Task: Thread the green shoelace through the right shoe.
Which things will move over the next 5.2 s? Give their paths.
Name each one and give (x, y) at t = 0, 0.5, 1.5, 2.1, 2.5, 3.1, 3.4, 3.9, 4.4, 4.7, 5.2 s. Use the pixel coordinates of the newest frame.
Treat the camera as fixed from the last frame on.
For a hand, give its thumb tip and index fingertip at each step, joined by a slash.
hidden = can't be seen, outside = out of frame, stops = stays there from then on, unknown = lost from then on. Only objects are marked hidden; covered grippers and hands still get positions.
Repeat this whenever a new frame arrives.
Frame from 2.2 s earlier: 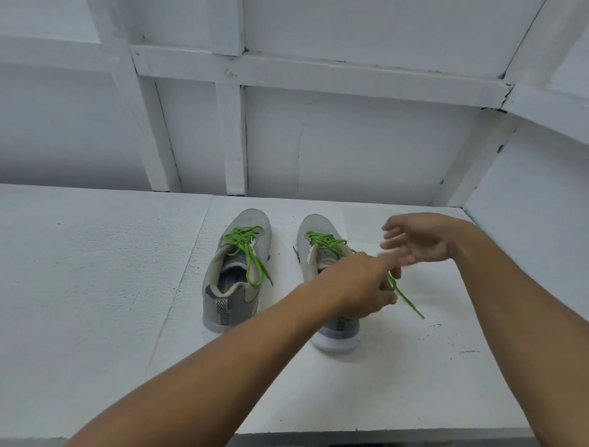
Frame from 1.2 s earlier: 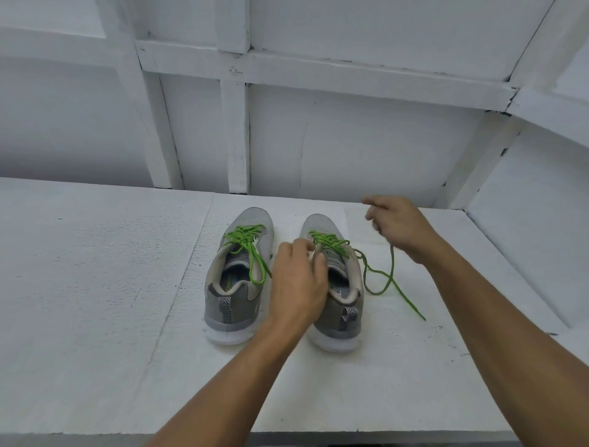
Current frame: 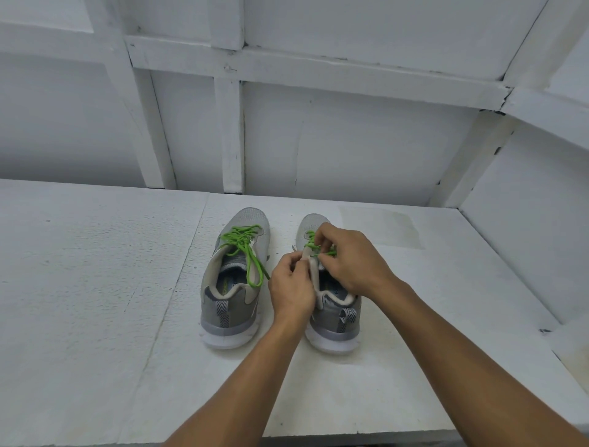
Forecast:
green shoelace: (315, 243) (321, 247) (322, 243) (331, 248) stops
left hand: (304, 256)/(313, 254) (305, 255)/(313, 256) (292, 240)/(298, 247) (295, 263)/(291, 277) (260, 231)/(256, 227) (317, 249)/(302, 260) (297, 251)/(302, 253) (307, 252)/(311, 249) (295, 257)/(296, 233) (320, 256)/(314, 250) (307, 235)/(314, 233)
right hand: (323, 254)/(316, 245) (323, 252)/(310, 246) (320, 261)/(323, 227) (346, 273)/(362, 259) (348, 265)/(364, 285) (350, 256)/(350, 263) (352, 251)/(363, 250) (369, 245)/(357, 238) (365, 258)/(358, 258) (343, 259)/(343, 250) (342, 239)/(336, 238)

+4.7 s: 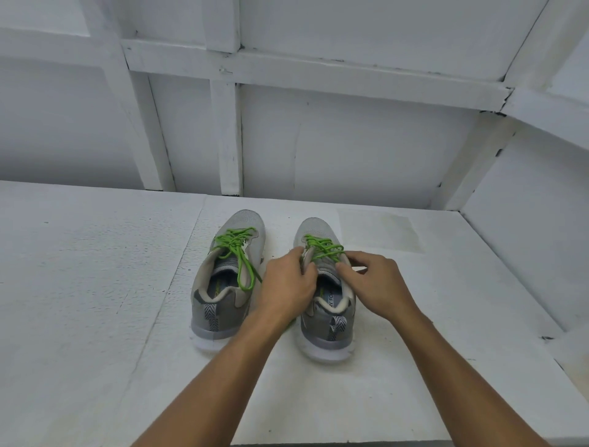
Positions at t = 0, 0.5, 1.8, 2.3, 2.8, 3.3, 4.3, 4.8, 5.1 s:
left hand: (313, 259)/(307, 253) (302, 238)/(309, 236) (304, 236)/(310, 239) (310, 241)/(310, 242) (304, 243)/(303, 244) (309, 244)/(311, 244) (315, 233)/(312, 238) (315, 237)/(310, 240) (314, 240)/(311, 243)
right hand: (336, 262)/(338, 253) (337, 242)/(331, 241) (337, 239)/(335, 243) (336, 244)/(330, 247) (343, 252)/(341, 251) (340, 252)/(332, 253) (342, 239)/(339, 242) (339, 244)/(337, 247) (341, 238)/(339, 243)

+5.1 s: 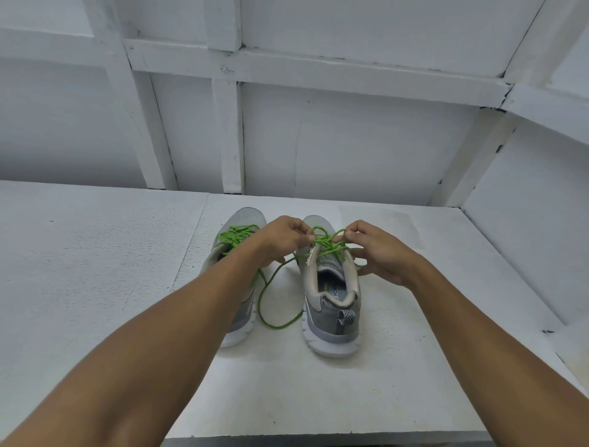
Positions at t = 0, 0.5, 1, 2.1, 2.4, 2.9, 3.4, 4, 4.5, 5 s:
left hand: (316, 236)/(313, 239) (318, 234)/(313, 237) (316, 242)/(319, 243) (319, 229)/(322, 223) (323, 235)/(319, 241) (315, 234)/(311, 230) (319, 244)/(321, 248) (316, 221)/(320, 220) (318, 242)/(318, 246) (323, 219)/(321, 227)
right hand: (342, 234)/(341, 239) (339, 234)/(340, 244) (341, 247)/(337, 248) (343, 239)/(339, 242) (341, 246)/(339, 247) (342, 246)/(344, 247) (349, 250)/(343, 252) (349, 240)/(349, 247) (354, 246)/(350, 253) (349, 255)/(339, 251)

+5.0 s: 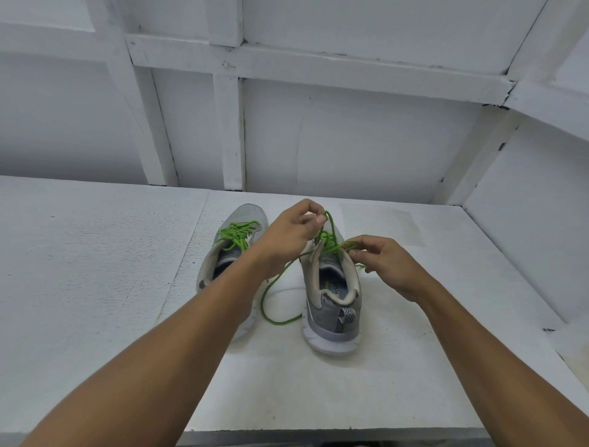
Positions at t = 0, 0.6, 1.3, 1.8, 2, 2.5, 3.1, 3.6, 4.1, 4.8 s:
left hand: (324, 216)/(322, 223) (322, 237)/(322, 237) (315, 235)/(313, 239) (310, 247)/(310, 255) (296, 255)/(299, 263) (310, 246)/(315, 246) (277, 245)/(277, 239) (313, 245)/(318, 242) (318, 245)/(316, 235) (328, 260)/(335, 249)
right hand: (350, 252)/(340, 248) (357, 242)/(350, 247) (357, 235)/(344, 251) (354, 262)/(349, 263) (364, 267)/(362, 273) (356, 258)/(351, 254) (372, 266)/(371, 275) (355, 257)/(348, 254) (353, 256)/(346, 253) (347, 259)/(337, 254)

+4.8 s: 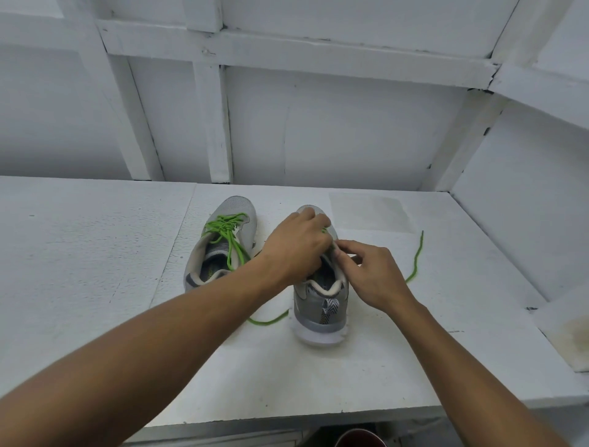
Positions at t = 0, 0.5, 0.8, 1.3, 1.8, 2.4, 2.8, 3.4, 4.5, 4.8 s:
left hand: (317, 249)/(324, 238) (324, 244)/(314, 238) (319, 246)/(307, 241) (300, 253)/(303, 248) (312, 247)/(309, 238) (305, 236)/(293, 244) (291, 216)/(296, 236) (326, 184)/(328, 193) (277, 254)/(287, 258) (288, 265)/(283, 271)
right hand: (336, 248)/(325, 243) (332, 255)/(335, 237) (325, 257)/(337, 249) (323, 246)/(335, 241) (327, 244)/(333, 245) (326, 255)/(339, 233) (357, 240)/(344, 264) (307, 211)/(308, 216) (330, 266)/(326, 261) (339, 267)/(332, 262)

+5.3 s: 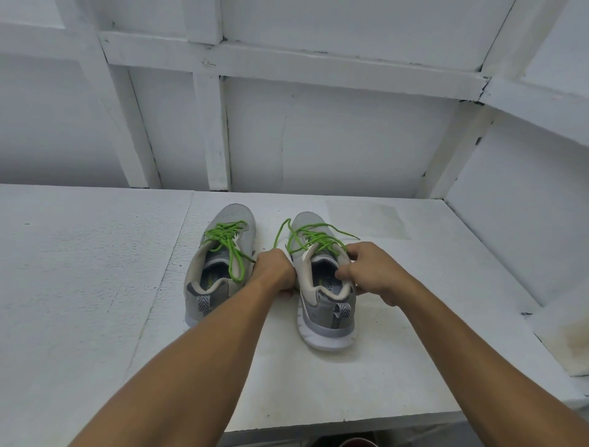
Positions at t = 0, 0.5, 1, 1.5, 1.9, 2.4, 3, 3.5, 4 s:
left hand: (285, 285)/(284, 281) (287, 226)/(285, 241) (328, 217)/(328, 218) (328, 221)/(330, 218) (325, 221)/(330, 213) (327, 221)/(325, 218) (257, 227)/(260, 228) (309, 226)/(290, 255) (292, 227)/(299, 229)
right hand: (339, 274)/(333, 269) (333, 235)/(333, 229) (343, 231)/(326, 234) (331, 237)/(336, 217) (343, 238)/(329, 241) (382, 176)/(355, 197) (381, 248)/(402, 269) (343, 240)/(337, 238) (350, 248)/(341, 249)

